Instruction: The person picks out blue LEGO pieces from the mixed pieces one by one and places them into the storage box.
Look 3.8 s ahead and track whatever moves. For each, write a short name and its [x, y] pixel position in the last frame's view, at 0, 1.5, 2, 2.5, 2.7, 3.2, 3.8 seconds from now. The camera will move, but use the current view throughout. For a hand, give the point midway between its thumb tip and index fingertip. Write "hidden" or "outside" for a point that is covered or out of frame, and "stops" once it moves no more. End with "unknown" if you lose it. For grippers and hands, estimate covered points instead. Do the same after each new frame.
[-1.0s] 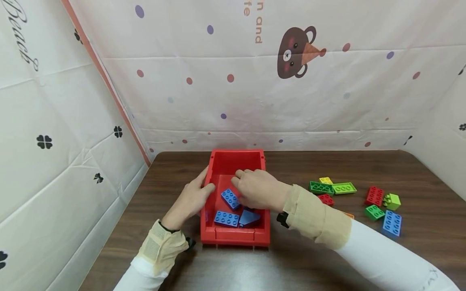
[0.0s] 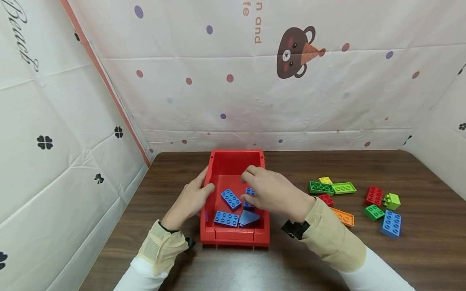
right hand: [245, 195] [281, 192] [296, 189] [314, 185] [321, 185] [339, 186] [358, 189]

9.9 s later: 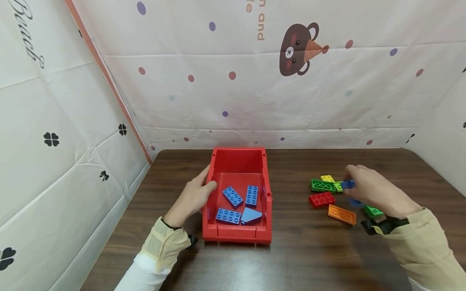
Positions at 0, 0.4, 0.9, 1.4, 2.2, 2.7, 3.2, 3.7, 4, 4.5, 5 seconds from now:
blue rectangular LEGO brick: [352, 192] [341, 189] [330, 185] [318, 180] [301, 175] [287, 169] [275, 167] [262, 169] [257, 169] [251, 168] [246, 167]
right hand: [351, 189] [340, 187] [327, 183] [315, 179] [299, 175] [286, 173] [272, 169] [261, 174] [257, 174] [251, 171] [245, 171]

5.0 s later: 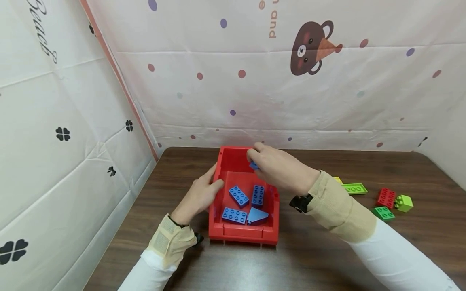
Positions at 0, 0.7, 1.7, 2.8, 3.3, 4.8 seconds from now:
blue rectangular LEGO brick: [255, 167] [248, 169] [238, 174] [241, 177] [243, 180] [244, 185]
right hand: [254, 171] [246, 172] [230, 174] [230, 173] [233, 176] [234, 182]

